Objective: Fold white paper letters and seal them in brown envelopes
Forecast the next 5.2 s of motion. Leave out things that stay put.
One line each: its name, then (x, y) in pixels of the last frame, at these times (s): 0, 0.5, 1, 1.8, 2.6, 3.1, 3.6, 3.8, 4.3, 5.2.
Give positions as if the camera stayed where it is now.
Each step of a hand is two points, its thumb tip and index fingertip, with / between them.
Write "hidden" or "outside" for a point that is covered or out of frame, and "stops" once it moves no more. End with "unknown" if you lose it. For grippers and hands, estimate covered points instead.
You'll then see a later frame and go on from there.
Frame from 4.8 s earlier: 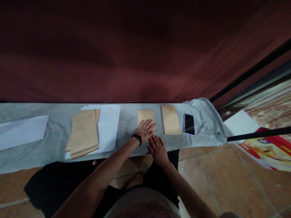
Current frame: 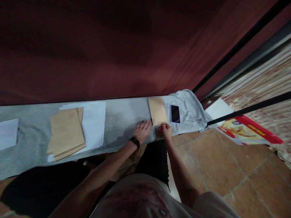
white paper sheet: (92, 124) (92, 124) (89, 125) (87, 124) (131, 122) (130, 122) stops
left hand: (148, 131)/(152, 124) (105, 135)/(94, 131) (99, 136)/(97, 133) (89, 130)/(90, 132) (122, 130)/(121, 124) (122, 132)/(120, 125) (123, 131)/(122, 125) (123, 132)/(122, 125) (131, 130)/(125, 122) (125, 111)/(120, 105)
right hand: (163, 124)/(160, 128) (158, 129)/(157, 129) (158, 130)/(156, 129) (156, 131)/(154, 130) (140, 122)/(140, 122) (141, 121)/(142, 117) (141, 123)/(141, 116) (132, 128)/(132, 120) (134, 128)/(135, 120) (131, 107)/(136, 102)

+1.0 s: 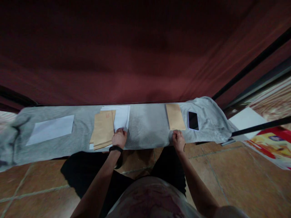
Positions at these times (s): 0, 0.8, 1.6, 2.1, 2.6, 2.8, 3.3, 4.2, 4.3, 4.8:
white paper sheet: (119, 122) (119, 121) (151, 123) stops
left hand: (124, 132)/(122, 130) (118, 126)/(118, 128) (142, 130)/(142, 124) (142, 131)/(141, 126) (143, 131)/(142, 125) (143, 131)/(142, 125) (149, 130)/(145, 123) (145, 113)/(141, 108) (143, 112)/(139, 107) (146, 134)/(146, 126)
right hand: (175, 134)/(173, 132) (173, 134)/(171, 133) (158, 124)/(157, 124) (159, 123)/(160, 120) (158, 125)/(159, 118) (151, 128)/(151, 122) (152, 129)/(154, 122) (150, 110)/(154, 106) (152, 109)/(157, 105) (148, 132)/(149, 125)

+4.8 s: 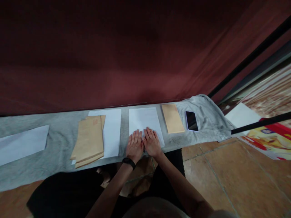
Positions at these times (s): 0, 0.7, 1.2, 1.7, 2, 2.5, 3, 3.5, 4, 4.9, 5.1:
white paper sheet: (145, 128) (146, 130) (146, 129) (145, 127) (144, 129) (145, 129) (145, 129) (145, 128) (147, 136) (147, 130) (147, 130)
left hand: (141, 142)/(141, 132) (141, 151)/(138, 140) (147, 151)/(146, 141) (142, 137)/(139, 128) (143, 124)/(143, 116) (136, 122)/(131, 116) (137, 152)/(138, 142) (131, 150)/(139, 144) (132, 159)/(138, 157) (132, 139)/(131, 133) (132, 139)/(130, 132)
right hand: (144, 139)/(144, 131) (156, 145)/(160, 136) (153, 144)/(154, 136) (149, 135)/(150, 127) (144, 120)/(143, 116) (148, 114)/(151, 108) (155, 144)/(154, 135) (160, 145)/(156, 138) (163, 145)/(166, 132) (163, 137)/(163, 131) (162, 137)/(164, 129)

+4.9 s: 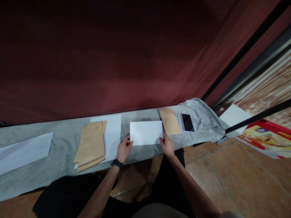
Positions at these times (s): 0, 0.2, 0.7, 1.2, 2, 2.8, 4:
left hand: (132, 142)/(131, 137) (132, 141)/(130, 135) (132, 143)/(130, 136) (132, 143)/(129, 137) (140, 137)/(135, 129) (140, 135)/(134, 128) (143, 143)/(140, 135)
right hand: (161, 139)/(161, 134) (160, 139)/(162, 131) (160, 138)/(159, 130) (159, 137)/(158, 129) (150, 134)/(153, 126) (148, 131)/(152, 123) (153, 145)/(158, 136)

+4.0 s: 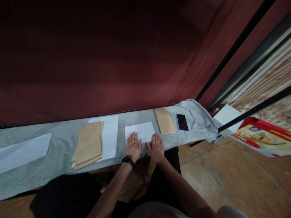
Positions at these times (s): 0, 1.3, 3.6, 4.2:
left hand: (139, 142)/(136, 135) (136, 133)/(130, 127) unknown
right hand: (148, 144)/(154, 135) (145, 130)/(149, 123) (146, 142)/(144, 145) (140, 135)/(138, 128)

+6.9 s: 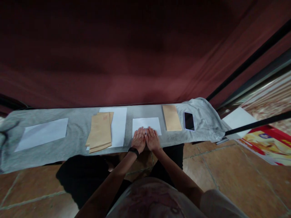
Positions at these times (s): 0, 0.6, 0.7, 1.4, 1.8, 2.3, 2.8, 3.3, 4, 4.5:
left hand: (143, 137)/(144, 129) (143, 140)/(139, 132) (145, 138)/(143, 130) (144, 126)/(143, 119) (143, 128)/(141, 121) (141, 137)/(139, 128) (141, 138)/(139, 129) unknown
right hand: (147, 136)/(148, 129) (151, 138)/(156, 130) (152, 138)/(156, 130) (150, 132)/(151, 126) (148, 126)/(150, 120) (156, 135)/(159, 127) (159, 131)/(158, 132) (156, 127)/(156, 120) (157, 129)/(157, 126) (149, 133)/(149, 126)

